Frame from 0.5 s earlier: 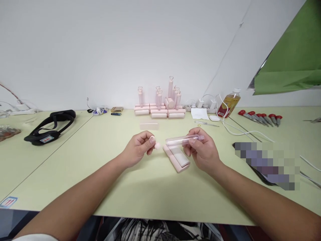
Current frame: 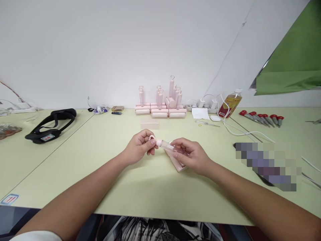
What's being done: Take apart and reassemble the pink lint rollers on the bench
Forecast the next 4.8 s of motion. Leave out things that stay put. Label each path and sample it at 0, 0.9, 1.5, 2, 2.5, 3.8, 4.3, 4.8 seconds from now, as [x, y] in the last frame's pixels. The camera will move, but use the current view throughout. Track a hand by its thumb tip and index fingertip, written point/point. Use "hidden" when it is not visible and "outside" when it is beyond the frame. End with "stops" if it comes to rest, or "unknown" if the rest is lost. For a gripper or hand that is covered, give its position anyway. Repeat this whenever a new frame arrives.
pink heart-loop handle cap: [156, 141] [161, 161] [150, 141] hidden hidden hidden hidden hidden
clear pink handle tube: [172, 147] [169, 162] [169, 141] [167, 155] [161, 144] [162, 153] stops
pink roller head with white roll: [176, 161] [176, 161] [176, 161] [176, 161] [175, 155] [180, 151] [177, 153] [177, 151]
left hand: [157, 141]/[154, 142] [165, 164]/[153, 167] [154, 143]/[148, 151] [166, 159]/[167, 153] [160, 150]/[157, 147] [165, 156]/[162, 154] [165, 158]/[162, 156] [164, 155]/[161, 153]
right hand: [174, 154]/[171, 147] [170, 168]/[173, 166] [179, 144]/[176, 140] [176, 149]/[171, 145] [175, 153]/[173, 138] [176, 148]/[175, 141] [172, 152]/[173, 145] [172, 148]/[173, 143]

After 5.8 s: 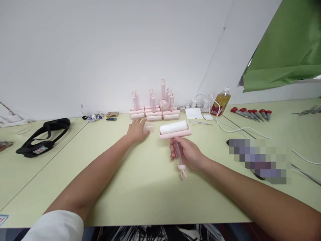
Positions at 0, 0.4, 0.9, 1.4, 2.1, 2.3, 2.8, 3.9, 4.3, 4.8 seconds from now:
pink heart-loop handle cap: [183, 171] [192, 181] [193, 185] [191, 187] [190, 188] [190, 188] [191, 188] [182, 180] [147, 127] [134, 99]
clear pink handle tube: [179, 153] [178, 167] [178, 173] [177, 174] [177, 177] [177, 178] [178, 177] [155, 145] [148, 135] [135, 108]
pink roller head with white roll: [175, 130] [161, 147] [158, 153] [159, 153] [160, 155] [160, 155] [160, 155] [163, 144] [152, 141] [138, 120]
translucent roller cover: [147, 128] [149, 132] [151, 140] [151, 142] [154, 147] [154, 147] [154, 148] [159, 141] [152, 145] hidden
left hand: [150, 130]/[147, 121] [148, 132]/[150, 137] [149, 145]/[152, 139] [151, 148]/[155, 140] [153, 153]/[156, 145] [155, 155]/[157, 146] [154, 155]/[157, 145] [172, 176]/[179, 166] [147, 136]/[150, 133] [135, 109]/[137, 107]
right hand: [174, 137]/[171, 143] [164, 152]/[165, 160] [162, 158]/[165, 168] [161, 159]/[166, 169] [161, 162]/[167, 171] [161, 162]/[167, 170] [161, 163]/[167, 171] [164, 148]/[161, 156] [160, 154]/[154, 164] [157, 158]/[154, 165]

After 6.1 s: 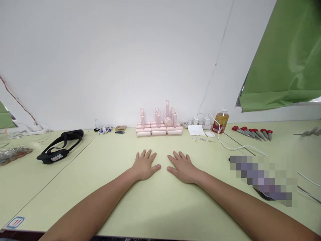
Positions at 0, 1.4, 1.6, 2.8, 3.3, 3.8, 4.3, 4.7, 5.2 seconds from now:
pink lint roller frame with handle: [168, 114] [168, 114] [168, 114] hidden [168, 116] [174, 150] [178, 148] [175, 148] [174, 149]
translucent roller cover: hidden hidden hidden hidden [156, 124] [158, 150] [141, 140] [143, 143] [144, 144]
white adhesive roll: hidden hidden hidden hidden [160, 123] [161, 151] [165, 149] [162, 154] [161, 155]

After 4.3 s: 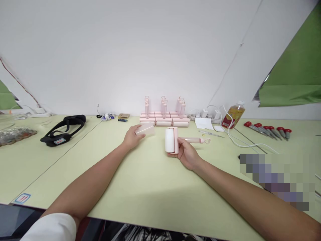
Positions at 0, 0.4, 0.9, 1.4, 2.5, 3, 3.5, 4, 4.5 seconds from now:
pink lint roller frame with handle: [184, 141] [182, 141] [180, 142] [170, 152] [162, 170] [163, 169] [163, 169] [163, 170] [165, 174]
white adhesive roll: [170, 141] [167, 145] [165, 147] [158, 138] [161, 150] [163, 149] [162, 148] stops
left hand: [145, 134]/[142, 127] [140, 136]/[143, 128] [139, 135]/[142, 127] [161, 143]/[162, 138] [162, 153]/[163, 149] [163, 150]/[164, 149] [163, 147]/[164, 147] [164, 149]/[164, 146] [162, 154]/[163, 142]
right hand: [177, 139]/[174, 139] [173, 141]/[170, 142] [171, 143]/[167, 142] [169, 151]/[166, 142] [169, 152]/[173, 148] [168, 149]/[174, 148] [168, 146]/[176, 149] [173, 142]/[177, 147] [171, 142]/[170, 142]

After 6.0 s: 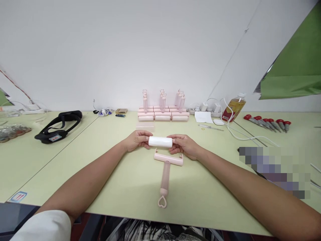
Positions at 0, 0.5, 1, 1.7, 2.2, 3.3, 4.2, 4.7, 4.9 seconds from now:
pink lint roller frame with handle: [167, 171] [167, 171] [167, 171] [167, 171] [167, 171] [159, 175] [157, 168] [155, 167] [155, 166]
white adhesive roll: [160, 142] [160, 142] [159, 138] [160, 139] [160, 139] [160, 139] [160, 139] [159, 139] [139, 127]
round pink end cap: [148, 141] [148, 141] [145, 140] [146, 141] [143, 149] [145, 149] hidden hidden hidden
round pink end cap: [173, 143] [173, 142] [173, 141] [176, 144] [169, 148] hidden hidden hidden [147, 136]
left hand: [150, 139]/[152, 136] [149, 139]/[151, 136] [149, 141]/[151, 133] [147, 143]/[149, 137] [145, 150]/[142, 148] [139, 149]/[142, 151] [147, 136]/[147, 138] [154, 141]/[153, 132] [139, 121]/[135, 113]
right hand: [171, 142]/[166, 139] [171, 142]/[167, 138] [172, 142]/[170, 135] [176, 145]/[173, 139] [174, 146]/[171, 146] [169, 167]/[160, 164] [169, 162]/[160, 159] stops

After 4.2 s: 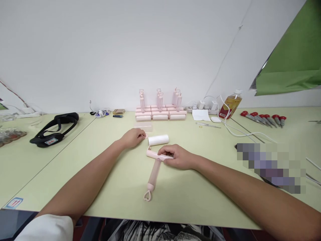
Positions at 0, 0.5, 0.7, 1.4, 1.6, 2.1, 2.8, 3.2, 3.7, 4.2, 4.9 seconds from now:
white adhesive roll: [159, 140] [157, 138] [136, 128] [129, 122] stops
left hand: [145, 136]/[145, 138] [152, 140]/[151, 132] [136, 122]/[131, 113] [131, 118]/[127, 112] [130, 119]/[125, 111] [139, 128]/[139, 124] [138, 126]/[138, 123] [144, 133]/[145, 135] [146, 136]/[147, 136] [145, 135]/[144, 135] [145, 137]/[145, 131]

